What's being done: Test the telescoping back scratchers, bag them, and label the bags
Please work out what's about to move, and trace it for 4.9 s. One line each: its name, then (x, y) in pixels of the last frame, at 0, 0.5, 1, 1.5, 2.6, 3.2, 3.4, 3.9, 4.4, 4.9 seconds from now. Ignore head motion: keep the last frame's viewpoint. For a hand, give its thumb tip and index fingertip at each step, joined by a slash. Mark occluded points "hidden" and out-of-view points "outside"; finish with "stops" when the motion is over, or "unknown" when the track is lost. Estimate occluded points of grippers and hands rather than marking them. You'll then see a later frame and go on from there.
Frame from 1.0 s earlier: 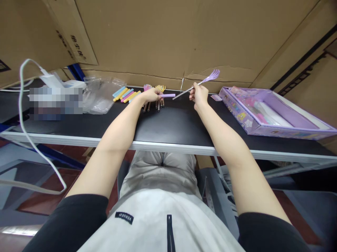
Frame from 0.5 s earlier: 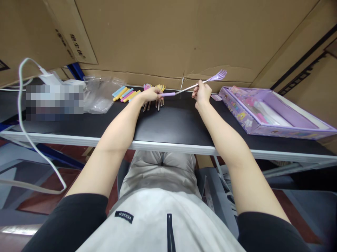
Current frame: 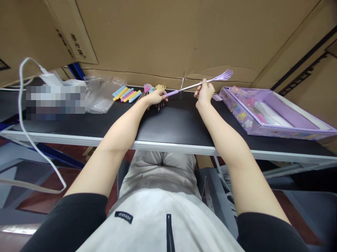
purple-clawed telescoping back scratcher: (204, 82) (200, 85) (197, 86) (195, 87) (197, 85) (198, 83) (196, 83) (194, 84) (192, 83) (190, 83)
purple handle sleeve: (171, 94) (166, 94) (167, 96) (166, 95) (168, 90) (167, 89) (169, 89) (173, 90) (176, 88) (176, 88)
left hand: (166, 96)/(166, 98) (162, 96)/(162, 98) (163, 98)/(162, 98) (162, 98)/(162, 97) (169, 90)/(165, 93) (171, 88)/(163, 92) (173, 87)/(165, 92) (178, 87)/(170, 94) (182, 85)/(173, 93) (179, 85)/(172, 92)
right hand: (203, 71)/(201, 83) (195, 74)/(196, 85) (191, 78)/(194, 85) (191, 77)/(193, 85) (197, 73)/(198, 84) (198, 69)/(198, 82) (193, 69)/(196, 82) (183, 73)/(188, 85) (179, 73)/(184, 86) (188, 70)/(194, 82)

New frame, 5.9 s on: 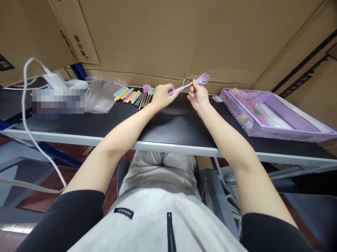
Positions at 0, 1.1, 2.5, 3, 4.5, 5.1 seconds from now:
purple-clawed telescoping back scratcher: (190, 85) (187, 95) (174, 101) (174, 101) (184, 91) (186, 83)
purple handle sleeve: (176, 90) (181, 104) (174, 108) (174, 108) (174, 95) (167, 87)
left hand: (183, 88)/(173, 95) (179, 108)/(183, 108) (166, 103)/(168, 101) (166, 103)/(168, 101) (174, 97)/(175, 96) (170, 88)/(170, 89)
right hand: (188, 71)/(193, 85) (187, 90)/(187, 94) (179, 104)/(178, 101) (179, 105)/(177, 102) (182, 83)/(181, 89) (199, 75)/(197, 83)

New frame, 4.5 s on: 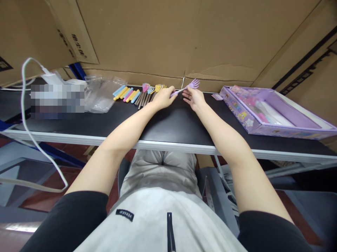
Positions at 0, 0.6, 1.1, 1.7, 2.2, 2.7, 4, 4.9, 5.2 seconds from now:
purple-clawed telescoping back scratcher: (184, 89) (186, 81) (183, 78) (180, 78) (176, 85) (183, 79) (182, 83) (185, 76) (185, 75)
purple handle sleeve: (174, 94) (167, 86) (142, 81) (134, 84) (161, 88) (159, 86) hidden (154, 83) (143, 82)
left hand: (174, 95)/(175, 95) (169, 87)/(170, 87) (147, 80)/(148, 80) (137, 84)/(139, 85) (161, 88)/(162, 91) (162, 87)/(162, 89) unknown
right hand: (182, 82)/(181, 87) (200, 73)/(197, 81) (219, 65)/(215, 75) (218, 63)/(219, 75) (183, 73)/(188, 83) (197, 73)/(198, 76) (187, 71)/(193, 81) (206, 61)/(204, 71) (218, 66)/(219, 70)

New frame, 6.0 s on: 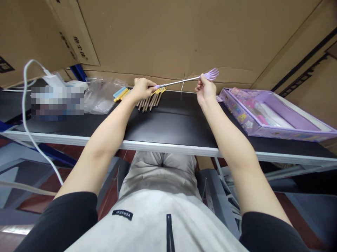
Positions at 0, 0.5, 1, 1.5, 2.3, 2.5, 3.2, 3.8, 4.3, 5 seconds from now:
purple-clawed telescoping back scratcher: (183, 81) (179, 86) (176, 96) (169, 95) (171, 97) (172, 99) (182, 98) stops
purple handle sleeve: (149, 89) (166, 93) (165, 106) (165, 107) (170, 106) (173, 106) (183, 102) stops
right hand: (196, 68)/(199, 78) (176, 76)/(185, 85) (176, 86)/(182, 91) (167, 96)/(170, 99) (166, 105)/(168, 104) (170, 106)/(170, 104) (183, 102)/(182, 101) (187, 99)/(187, 100) (189, 103)/(188, 102) (189, 101)/(189, 100)

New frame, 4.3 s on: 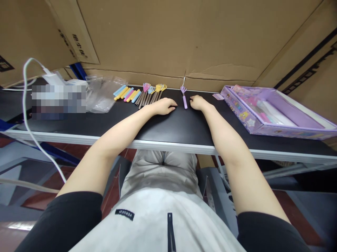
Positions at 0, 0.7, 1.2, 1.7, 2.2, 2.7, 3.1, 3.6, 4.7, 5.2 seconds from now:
clear plastic bag: (98, 90) (98, 90) (98, 90) (101, 85) (101, 84) (111, 79) (121, 73) (162, 89) (169, 92) (167, 95)
left hand: (173, 108)/(178, 107) (152, 81)/(153, 81) (113, 89)/(90, 85) (125, 94)/(114, 93) (102, 90)/(97, 89) unknown
right hand: (190, 101)/(189, 100) (191, 99)/(190, 98) (192, 99)/(190, 97) (192, 99)/(190, 97) (192, 99)/(190, 97) (192, 99)/(190, 97) (192, 99)/(191, 97) (178, 93)/(177, 81) (171, 96)/(168, 98) (174, 99)/(173, 97)

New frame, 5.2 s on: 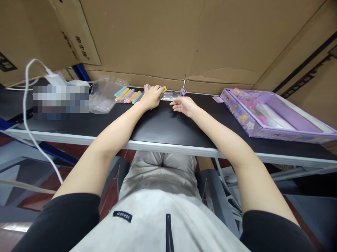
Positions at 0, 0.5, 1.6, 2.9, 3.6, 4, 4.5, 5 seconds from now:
purple-clawed telescoping back scratcher: (184, 97) (184, 97) (184, 97) (185, 100) (189, 99) (189, 101) (191, 96) (187, 100)
purple handle sleeve: hidden hidden hidden (188, 105) (196, 102) (198, 103) (200, 98) (197, 100)
left hand: (159, 97)/(165, 91) (161, 99)/(168, 94) (163, 100)/(166, 99) (155, 101)/(158, 100) (154, 99)/(156, 98) (152, 98)/(154, 98) stops
right hand: (174, 101)/(173, 99) (174, 100)/(174, 98) (173, 104)/(175, 103) (186, 105)/(187, 105) (201, 104)/(198, 105) (202, 105)/(199, 103) (202, 100)/(201, 99) (197, 101)/(198, 100)

